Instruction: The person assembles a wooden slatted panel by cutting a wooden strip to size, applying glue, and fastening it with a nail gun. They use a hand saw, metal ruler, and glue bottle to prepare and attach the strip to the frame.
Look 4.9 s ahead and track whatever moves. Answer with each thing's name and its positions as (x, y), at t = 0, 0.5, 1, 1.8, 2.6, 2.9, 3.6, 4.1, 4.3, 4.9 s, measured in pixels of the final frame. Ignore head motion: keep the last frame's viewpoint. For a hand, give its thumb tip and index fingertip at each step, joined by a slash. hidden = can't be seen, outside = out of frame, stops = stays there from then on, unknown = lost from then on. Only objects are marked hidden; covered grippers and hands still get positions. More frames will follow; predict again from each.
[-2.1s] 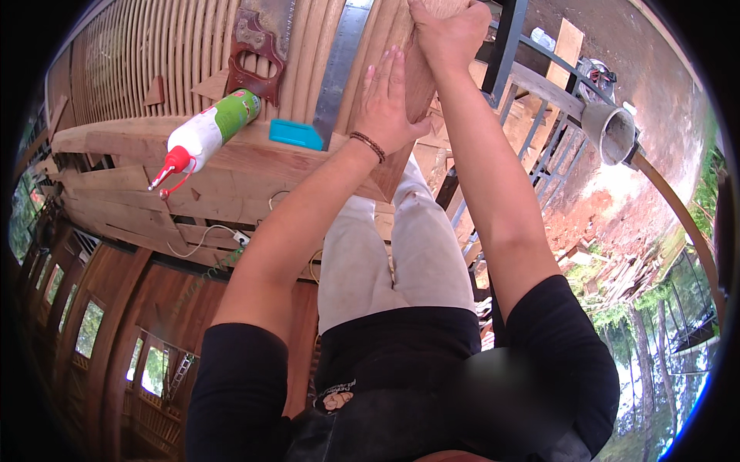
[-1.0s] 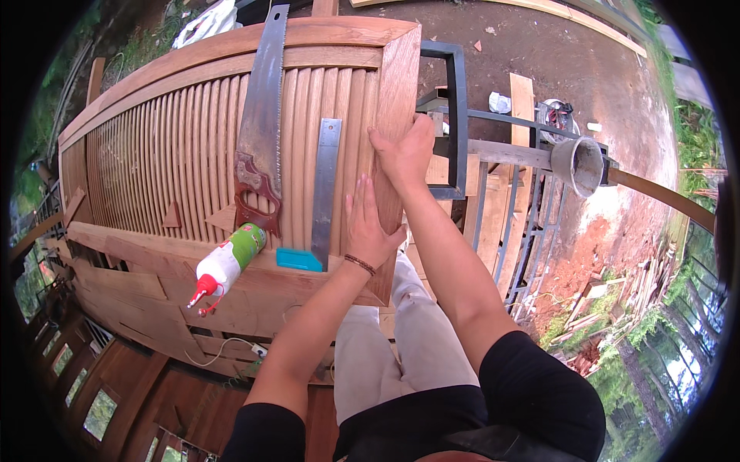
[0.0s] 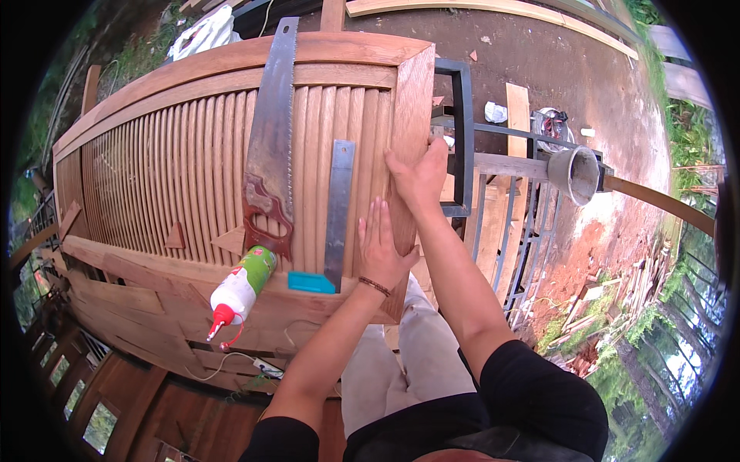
metal try square with turquoise handle: (338, 224) (338, 224) (338, 224) (338, 224) (334, 219) (354, 211) (369, 220) stops
left hand: (416, 248)/(382, 201) (409, 246)/(380, 200) (410, 242)/(380, 194) (413, 236)/(380, 188) (338, 249)/(320, 240) (353, 241)/(346, 238) (363, 255)/(354, 244) stops
right hand: (391, 153)/(426, 141) (411, 151)/(439, 140) (433, 176)/(426, 170) (424, 248)/(403, 240) (407, 201)/(414, 195) (408, 196)/(417, 192) stops

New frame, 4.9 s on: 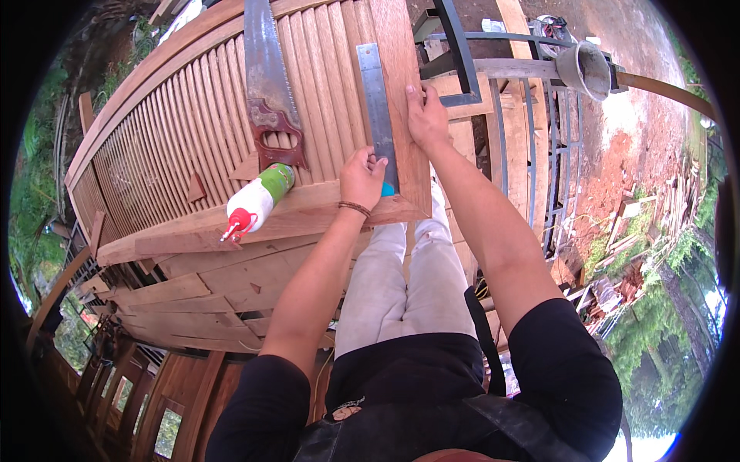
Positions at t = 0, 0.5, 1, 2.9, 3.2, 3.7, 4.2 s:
metal try square with turquoise handle: (379, 121) (364, 127) (356, 123) stops
left hand: (384, 160)/(373, 150) (369, 163)/(357, 154) (421, 119)/(381, 83) (378, 44)/(335, 26) (394, 22)/(360, 3) (320, 275)/(323, 257) (329, 264)/(329, 247)
right hand: (407, 86)/(420, 87) (407, 90)/(420, 84) (464, 34)/(447, 37) (313, 329)/(307, 322) (300, 325)/(296, 325) (352, 320)/(351, 323) (355, 325)/(355, 329)

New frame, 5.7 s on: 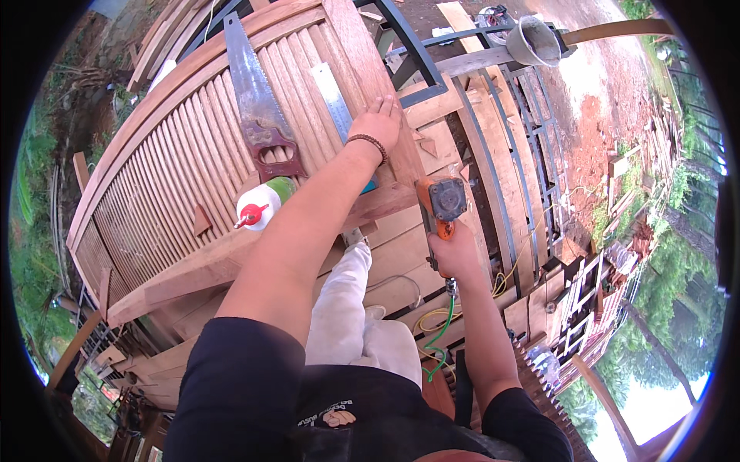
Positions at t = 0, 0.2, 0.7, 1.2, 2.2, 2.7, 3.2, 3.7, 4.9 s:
orange pneumatic nail gun: (441, 210) (444, 210) (461, 133) (443, 196) (399, 75) (415, 63) (413, 69) outside (369, 7)
left hand: (391, 135)/(392, 102) (390, 124)/(394, 105) (398, 156)/(400, 134) (379, 263)/(377, 253) (416, 191)/(409, 163) (415, 192)/(407, 164) (390, 145)/(379, 115) (399, 142)/(387, 124) (395, 146)/(386, 123)
right hand: (432, 234)/(437, 230) (437, 235)/(445, 228) (449, 163)/(450, 152) (445, 226)/(451, 219) (408, 105)/(403, 96) (419, 91)/(413, 82) (419, 95)/(414, 87) (383, 10)/(387, 9) (377, 33)/(381, 34)

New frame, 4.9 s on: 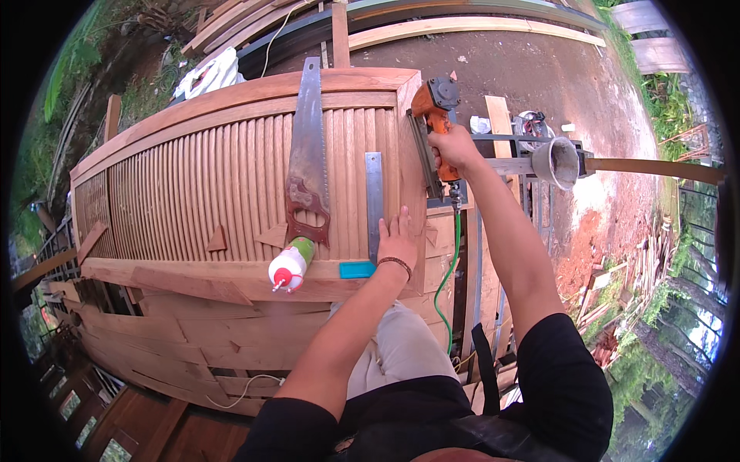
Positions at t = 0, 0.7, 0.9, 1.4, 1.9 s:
orange pneumatic nail gun: (435, 115) (415, 381) (384, 392) (401, 346) (427, 314)
left hand: (406, 240)/(405, 217) (381, 297)/(399, 270) (388, 286)/(411, 264) (389, 269)/(412, 252) (396, 268)/(418, 254)
right hand: (431, 142)/(434, 144) (403, 388)/(404, 389) (371, 401)/(372, 401) (391, 358)/(405, 349) (409, 311)/(420, 308)

